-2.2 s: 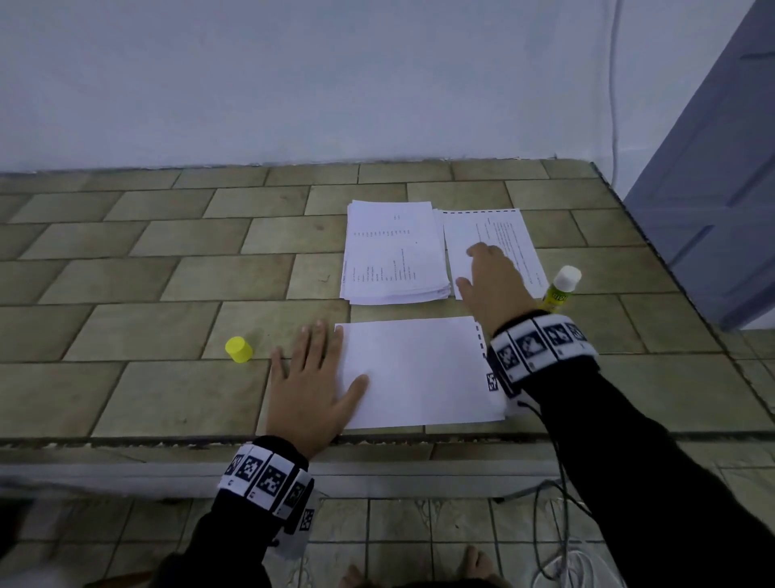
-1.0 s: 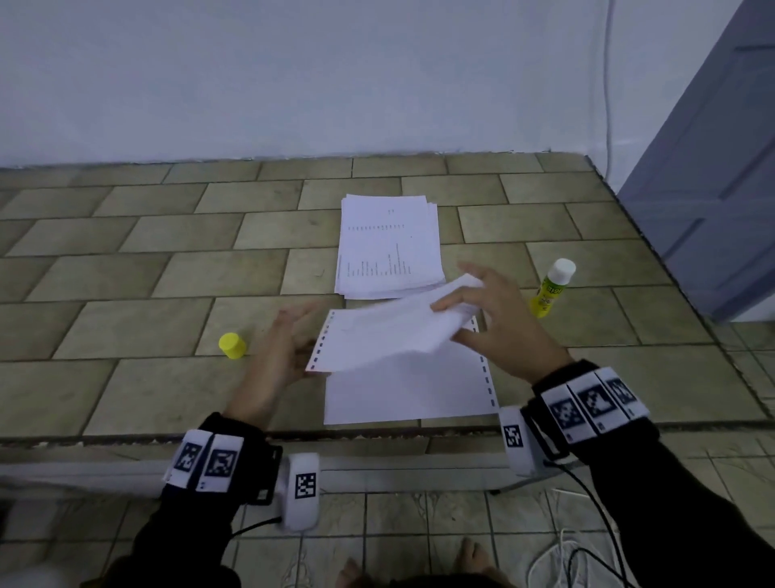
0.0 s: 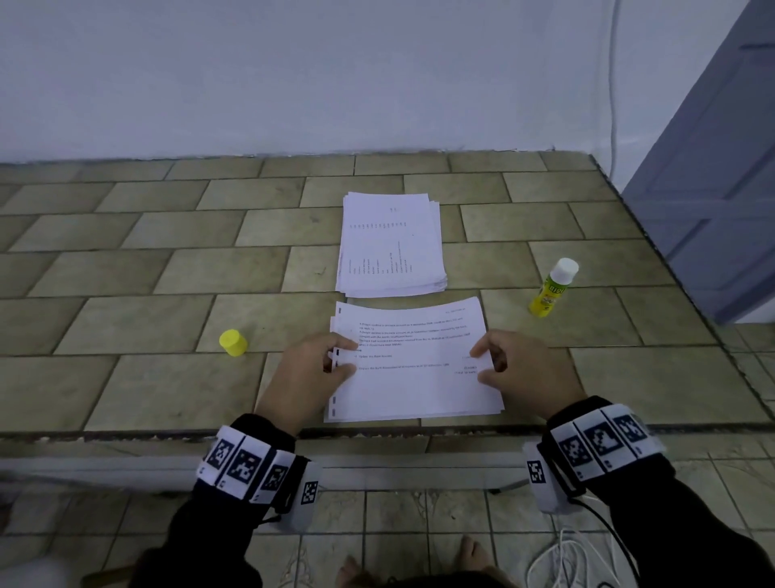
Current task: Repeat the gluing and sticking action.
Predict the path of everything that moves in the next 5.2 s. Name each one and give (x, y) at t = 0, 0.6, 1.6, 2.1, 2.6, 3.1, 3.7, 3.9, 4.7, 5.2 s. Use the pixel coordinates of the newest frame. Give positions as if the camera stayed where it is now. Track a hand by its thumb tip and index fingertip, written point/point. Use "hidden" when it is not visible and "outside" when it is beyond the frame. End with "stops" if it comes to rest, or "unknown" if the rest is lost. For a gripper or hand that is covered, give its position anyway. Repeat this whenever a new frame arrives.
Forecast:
printed paper sheet: (412, 360) (410, 361) (412, 364) (410, 365) (410, 365) (410, 365) (410, 365) (410, 365) (409, 331) (395, 236)
left hand: (350, 365)/(356, 347) (348, 366)/(352, 347) (356, 351)/(349, 320) (368, 352)/(361, 330) (367, 353)/(358, 323) (367, 355)/(349, 320) (366, 356)/(349, 323) (367, 355)/(351, 324) (359, 336)/(316, 302) (333, 248)/(325, 258)
right hand: (478, 371)/(474, 355) (475, 377)/(472, 359) (474, 371)/(468, 354) (373, 371)/(384, 354) (425, 345)/(443, 317) (448, 348)/(462, 309) (442, 359)/(457, 314) (467, 342)/(479, 310) (468, 286)/(467, 289) (434, 259)/(440, 257)

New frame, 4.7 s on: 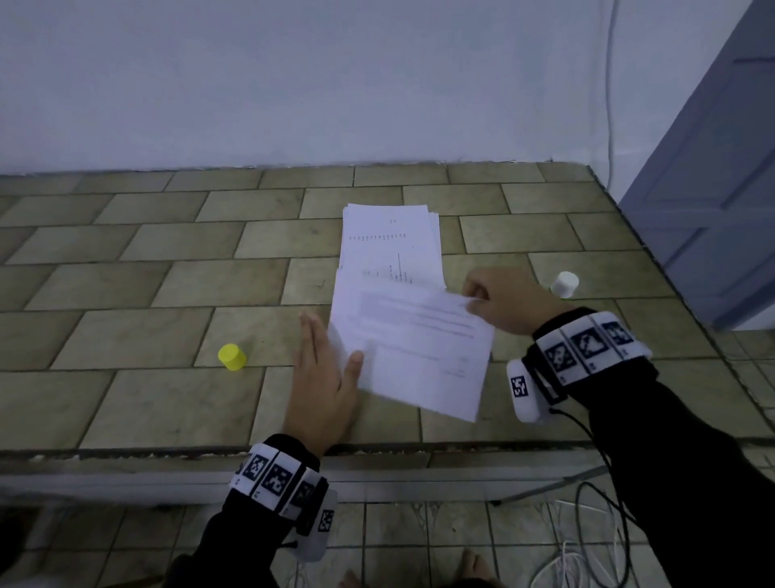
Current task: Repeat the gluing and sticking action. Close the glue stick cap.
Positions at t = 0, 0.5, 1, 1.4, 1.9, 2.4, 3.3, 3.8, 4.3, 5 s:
printed paper sheet: (409, 344) (394, 248) (392, 253) (396, 268) (403, 291) stops
stack of printed papers: (391, 250) (391, 250) (393, 256) (396, 272) (403, 294) stops
yellow glue stick: (561, 289) (561, 289) (561, 289) (561, 289) (561, 289) (554, 300) (410, 299) (395, 306) (390, 307) (391, 316)
left hand: (360, 350)/(316, 316) (333, 261)/(325, 271) (348, 275)/(349, 275) (346, 286)/(339, 277) (344, 311)/(347, 304) (339, 306)/(342, 301) (400, 303)/(404, 300) (382, 300)/(389, 292) (377, 299)/(383, 293) (378, 309)/(383, 306)
right hand: (469, 299)/(467, 302) (434, 272)/(440, 269) (421, 276)/(436, 270) (435, 298)/(446, 271) (459, 288)/(462, 260) (531, 309)/(559, 282) (408, 311)/(418, 296) (421, 320)/(410, 321) (418, 316)/(411, 313) (425, 326)/(417, 327)

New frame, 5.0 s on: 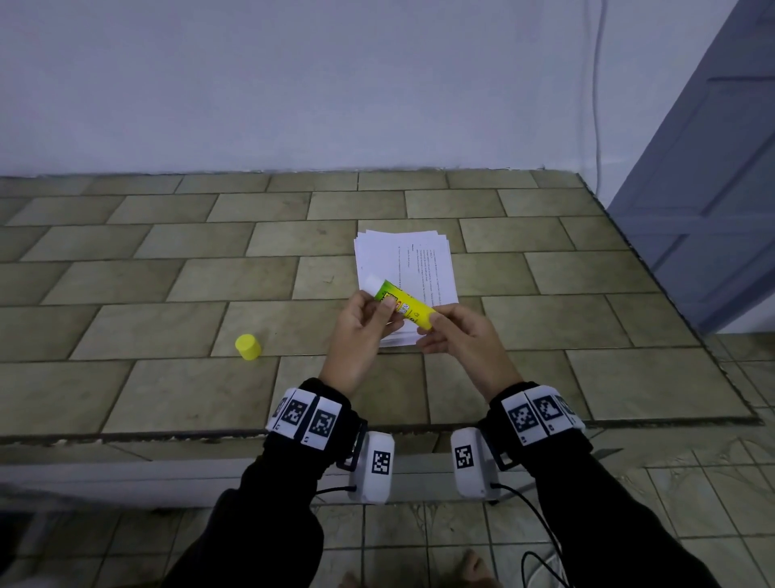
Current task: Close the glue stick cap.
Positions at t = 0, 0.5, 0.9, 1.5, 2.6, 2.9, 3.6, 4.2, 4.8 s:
yellow glue stick: (403, 303) (390, 309) (403, 309) (406, 306) (399, 302) (401, 300) (407, 290) (408, 297) (423, 302)
yellow glue stick cap: (248, 347) (248, 347) (248, 347) (248, 347) (248, 347) (248, 347) (248, 347) (328, 289) (389, 283)
left hand: (388, 300)/(392, 297) (377, 307)/(382, 303) (388, 305)/(391, 301) (391, 303)/(396, 300) (383, 297)/(388, 297) (383, 295)/(387, 293) (366, 293)/(345, 278) (321, 276)/(313, 278) (394, 279)/(388, 263)
right hand: (432, 316)/(424, 316) (411, 333)/(419, 322) (424, 337)/(433, 323) (424, 332)/(431, 318) (422, 318)/(423, 312) (416, 320)/(422, 305) (406, 305)/(412, 286) (405, 309)/(414, 300) (425, 310)/(419, 294)

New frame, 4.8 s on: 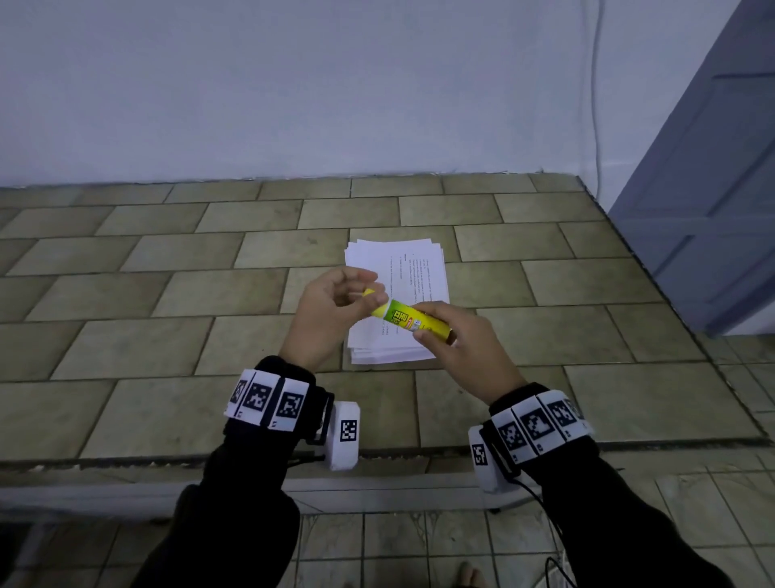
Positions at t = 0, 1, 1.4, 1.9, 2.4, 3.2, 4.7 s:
yellow glue stick: (413, 319) (410, 313) (412, 313) (413, 321) (413, 319) (411, 334) (492, 351)
yellow glue stick cap: (374, 302) (369, 302) (373, 301) (371, 312) (373, 308) (369, 330) (500, 333)
left hand: (381, 295)/(375, 279) (367, 276)/(365, 306) (365, 292)/(373, 276) (380, 331)/(389, 299) (374, 320)/(379, 303) (380, 342)/(382, 320) (352, 390)/(332, 345)
right hand: (415, 328)/(409, 310) (415, 320)/(407, 302) (418, 320)/(409, 306) (418, 325)/(410, 312) (418, 321)/(410, 308) (416, 332)/(406, 331) (478, 369)/(490, 357)

